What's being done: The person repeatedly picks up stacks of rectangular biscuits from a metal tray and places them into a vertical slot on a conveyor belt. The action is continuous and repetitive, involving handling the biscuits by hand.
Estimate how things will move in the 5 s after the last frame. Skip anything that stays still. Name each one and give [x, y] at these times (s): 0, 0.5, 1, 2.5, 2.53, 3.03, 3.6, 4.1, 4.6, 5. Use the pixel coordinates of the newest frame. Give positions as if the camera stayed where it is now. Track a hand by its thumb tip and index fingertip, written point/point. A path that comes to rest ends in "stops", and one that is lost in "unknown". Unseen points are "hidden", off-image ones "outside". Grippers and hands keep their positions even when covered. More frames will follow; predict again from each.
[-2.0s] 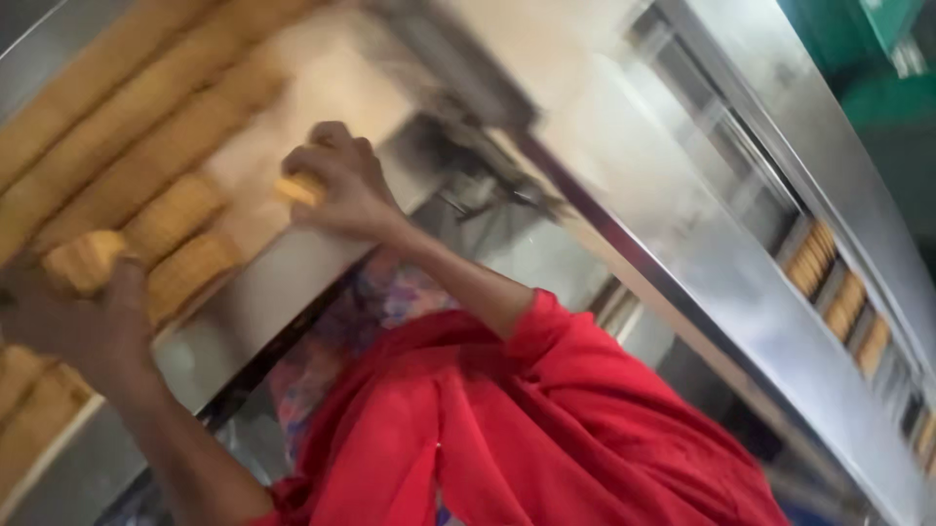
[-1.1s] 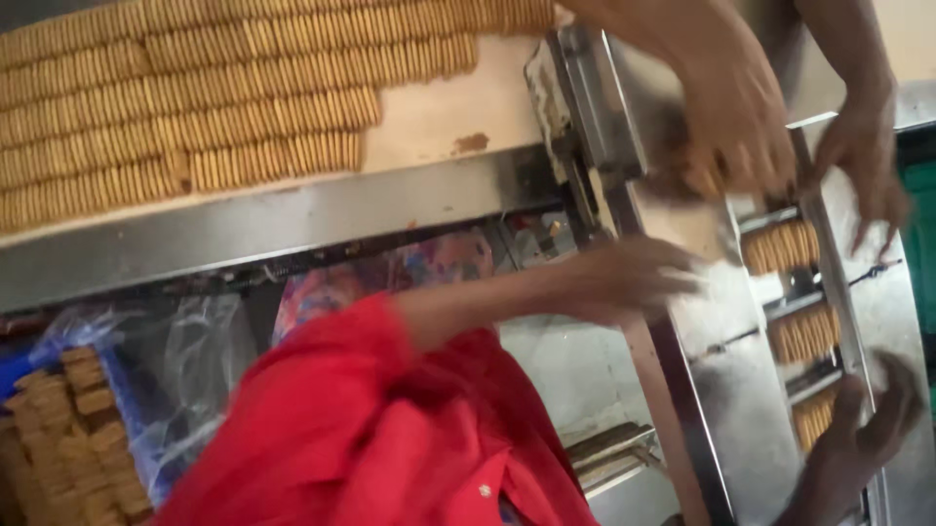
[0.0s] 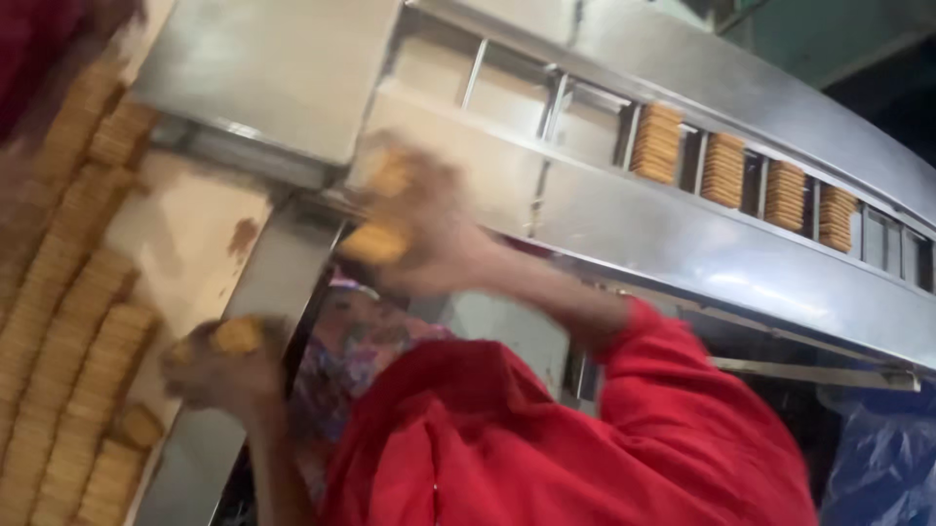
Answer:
stack of biscuits: [227, 340] [559, 87] outside outside outside hidden hidden hidden hidden hidden
stack of biscuits: [380, 212] [637, 131] [637, 131] hidden hidden hidden hidden hidden hidden hidden
stack of biscuits: hidden hidden outside [690, 130] [685, 129] [696, 344] hidden hidden hidden hidden
stack of biscuits: hidden hidden hidden hidden hidden outside outside [176, 472] outside outside
stack of biscuits: hidden hidden hidden hidden hidden hidden [106, 400] [489, 269] outside outside
left hand: [284, 310]/[225, 307] [577, 126]/[590, 78] [193, 399]/[140, 416] [675, 189]/[714, 140] [678, 187]/[727, 131] [190, 447]/[113, 482] [152, 523]/outside [211, 437]/[153, 444] [219, 462]/[158, 484] [207, 466]/[131, 491]
right hand: [373, 251]/[359, 191] [654, 97]/[656, 55] [322, 336]/[303, 296] [748, 128]/[772, 86] [749, 115]/[772, 81] [478, 313]/[476, 255] [200, 333]/[163, 305] [514, 232]/[514, 181] [263, 404]/[211, 361] [143, 439]/[103, 431]

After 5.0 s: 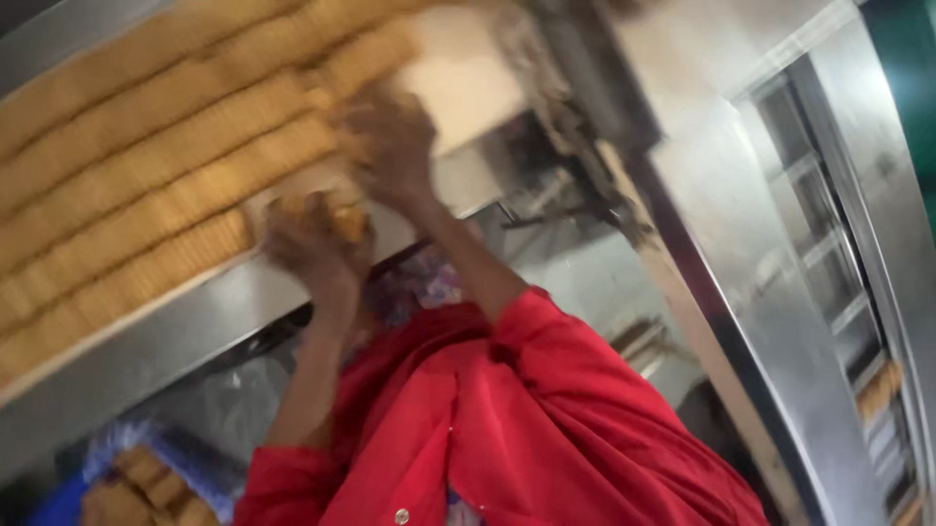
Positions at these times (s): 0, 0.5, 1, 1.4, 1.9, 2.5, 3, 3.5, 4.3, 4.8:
stack of biscuits: [322, 216] [932, 268] [887, 416] [887, 416] [887, 416] hidden hidden hidden hidden hidden
stack of biscuits: [373, 124] [854, 278] [925, 417] [925, 417] [925, 417] hidden hidden hidden hidden hidden
stack of biscuits: hidden hidden [399, 81] [370, 76] [543, 92] [918, 436] [918, 436] hidden hidden hidden
stack of biscuits: hidden hidden hidden [308, 146] [394, 97] [387, 157] [416, 151] [423, 132] [814, 307] hidden
stack of biscuits: hidden hidden hidden hidden hidden hidden [425, 49] [814, 217] hidden hidden
left hand: [369, 218]/[320, 187] [782, 297]/[843, 253] [644, 210]/[657, 176] [360, 149]/[317, 124] [424, 118]/[410, 101] [439, 173]/[439, 152] [449, 164]/[454, 154] [449, 149]/[447, 98] [802, 349]/[850, 302] [464, 215]/[453, 182]
right hand: [355, 157]/[348, 124] [802, 295]/[843, 264] [890, 327]/[911, 291] [379, 123]/[369, 60] [482, 136]/[503, 78] [696, 190]/[714, 161] [441, 71]/[430, 17] [802, 218]/[829, 212] [887, 318]/[892, 309] [898, 349]/[900, 335]

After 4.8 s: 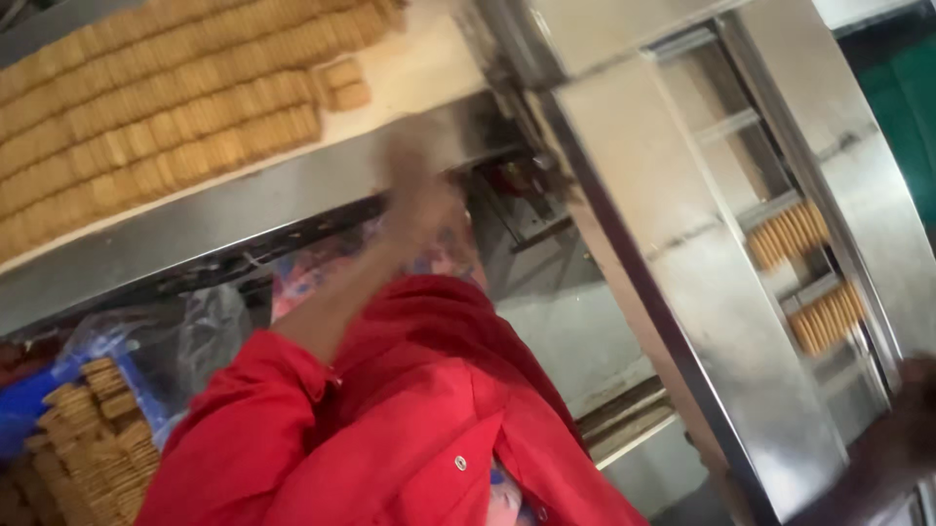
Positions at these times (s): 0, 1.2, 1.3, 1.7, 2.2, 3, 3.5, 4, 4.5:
stack of biscuits: [281, 131] [214, 132] [202, 130] [202, 133] [325, 91] [766, 233] [589, 337] stops
stack of biscuits: hidden [306, 68] [307, 63] [266, 58] [364, 43] [790, 316] [813, 472] stops
stack of biscuits: hidden hidden hidden hidden hidden [243, 131] [202, 174] [244, 163] [672, 222]
stack of biscuits: hidden hidden hidden hidden hidden hidden [371, 38] [385, 75] [730, 258]
left hand: [458, 168]/[450, 130] [313, 170]/[282, 126] [311, 170]/[278, 126] [320, 176]/[294, 131] [369, 147]/[359, 105] [743, 307]/[805, 268] [255, 173]/[211, 154] [296, 177]/[248, 141] [652, 272]/[699, 230]
right hand: [903, 339]/[906, 324] [333, 93]/[330, 58] [333, 85]/[338, 61] [269, 108]/[266, 48] [341, 76]/[349, 21] [777, 302]/[821, 272] [375, 90]/[399, 21] [351, 88]/[356, 46] [697, 278]/[732, 249]

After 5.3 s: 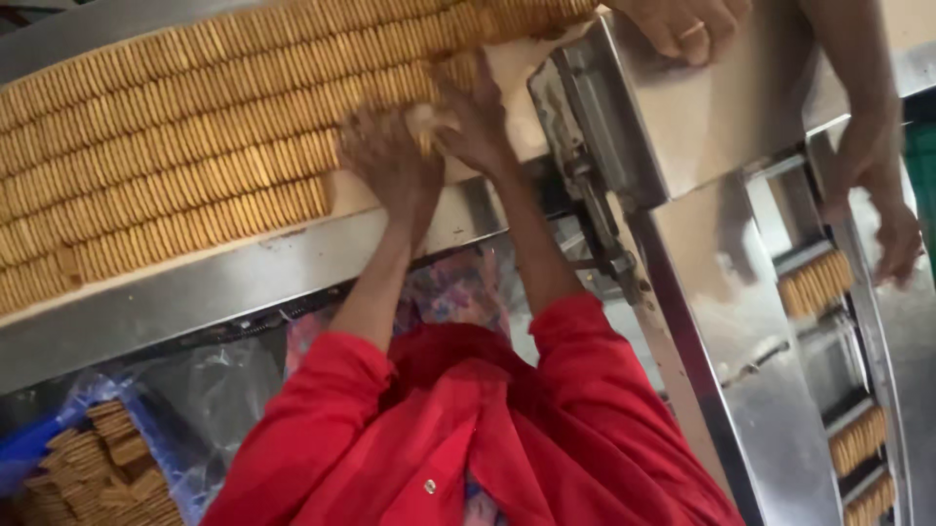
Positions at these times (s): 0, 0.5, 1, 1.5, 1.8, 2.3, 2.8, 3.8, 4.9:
stack of biscuits: [380, 139] [484, 128] [901, 353] [854, 467] [854, 467] [854, 467] hidden hidden hidden
stack of biscuits: [456, 80] [521, 62] [866, 392] [886, 501] hidden hidden hidden hidden hidden
stack of biscuits: hidden hidden hidden hidden [341, 204] [424, 208] [845, 391] hidden hidden
stack of biscuits: hidden hidden hidden hidden [407, 128] [503, 180] [853, 436] hidden hidden
stack of biscuits: hidden hidden hidden hidden hidden hidden hidden [295, 257] [823, 438]
stack of biscuits: hidden hidden hidden hidden hidden hidden hidden [400, 150] outside
left hand: [428, 146]/[394, 115] [489, 149]/[489, 116] [805, 379]/[849, 359] [436, 205]/[392, 160] [384, 226]/[349, 195] [448, 227]/[445, 201] [801, 403]/[833, 401] [332, 271]/[308, 241] [788, 454]/[865, 467]
right hand: [426, 132]/[422, 61] [468, 96]/[495, 37] [810, 409]/[834, 369] [764, 414]/[776, 377] [380, 175]/[390, 116] [478, 212]/[497, 168] [824, 443]/[853, 403] [392, 149]/[396, 125] [841, 494]/[892, 465]

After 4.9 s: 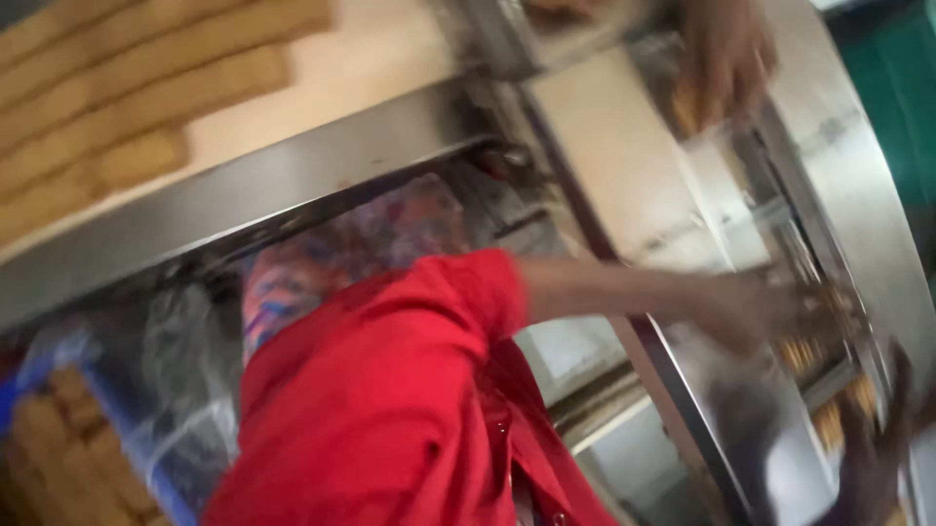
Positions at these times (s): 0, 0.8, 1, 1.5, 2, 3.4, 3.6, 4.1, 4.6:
stack of biscuits: [804, 339] [857, 464] [857, 464] hidden hidden hidden hidden hidden hidden
stack of biscuits: hidden [182, 153] [228, 131] [191, 177] [199, 186] hidden hidden hidden hidden
stack of biscuits: hidden [304, 72] [406, 86] [776, 288] hidden hidden hidden hidden hidden
stack of biscuits: hidden hidden hidden [330, 26] [361, 49] hidden hidden hidden hidden
stack of biscuits: hidden hidden hidden hidden hidden [199, 154] [142, 162] [123, 179] [170, 145]
stack of biscuits: hidden hidden hidden hidden hidden hidden [259, 80] [287, 104] [714, 225]
left hand: [764, 358]/[849, 358] [216, 162]/[180, 118] [251, 155]/[215, 116] [247, 198]/[180, 168] [260, 213]/[209, 172] [239, 150]/[199, 120] [180, 169]/[158, 151] [176, 188]/[115, 158] [207, 159]/[131, 120]
right hand: [824, 395]/[881, 358] [283, 101]/[286, 67] [356, 143]/[371, 75] [713, 259]/[773, 197] [339, 75]/[335, 30] [733, 287]/[746, 271] [395, 163]/[381, 149] [242, 129]/[236, 87] [669, 235]/[701, 209]

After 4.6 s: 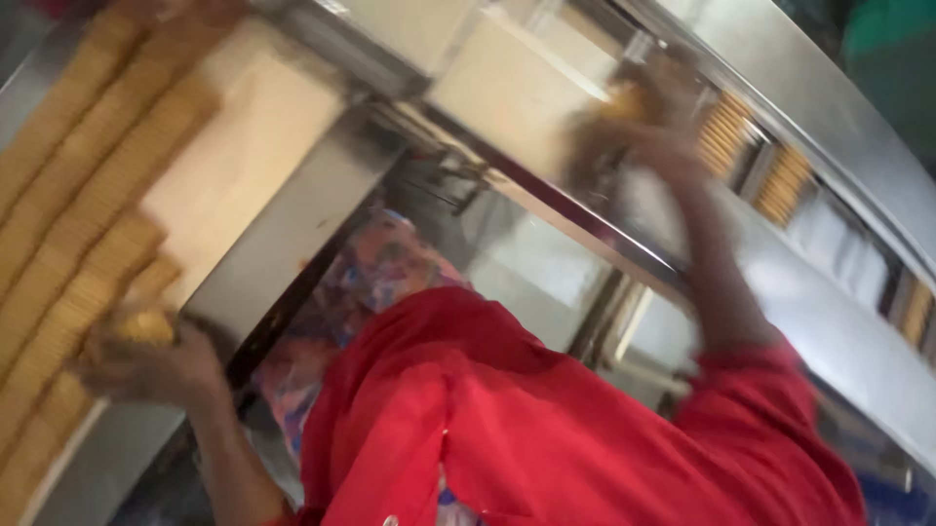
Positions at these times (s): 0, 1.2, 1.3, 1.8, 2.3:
stack of biscuits: [139, 327] [135, 360] [140, 354] [146, 349] outside
stack of biscuits: hidden [293, 200] [503, 152] [590, 226] hidden
left hand: [177, 319]/[93, 328] [204, 343]/[110, 343] [188, 324]/[93, 328] [194, 334]/[108, 342] outside
right hand: [594, 137]/[607, 96] [316, 197]/[292, 143] [498, 152]/[506, 96] [437, 175]/[425, 115] [106, 296]/[73, 277]

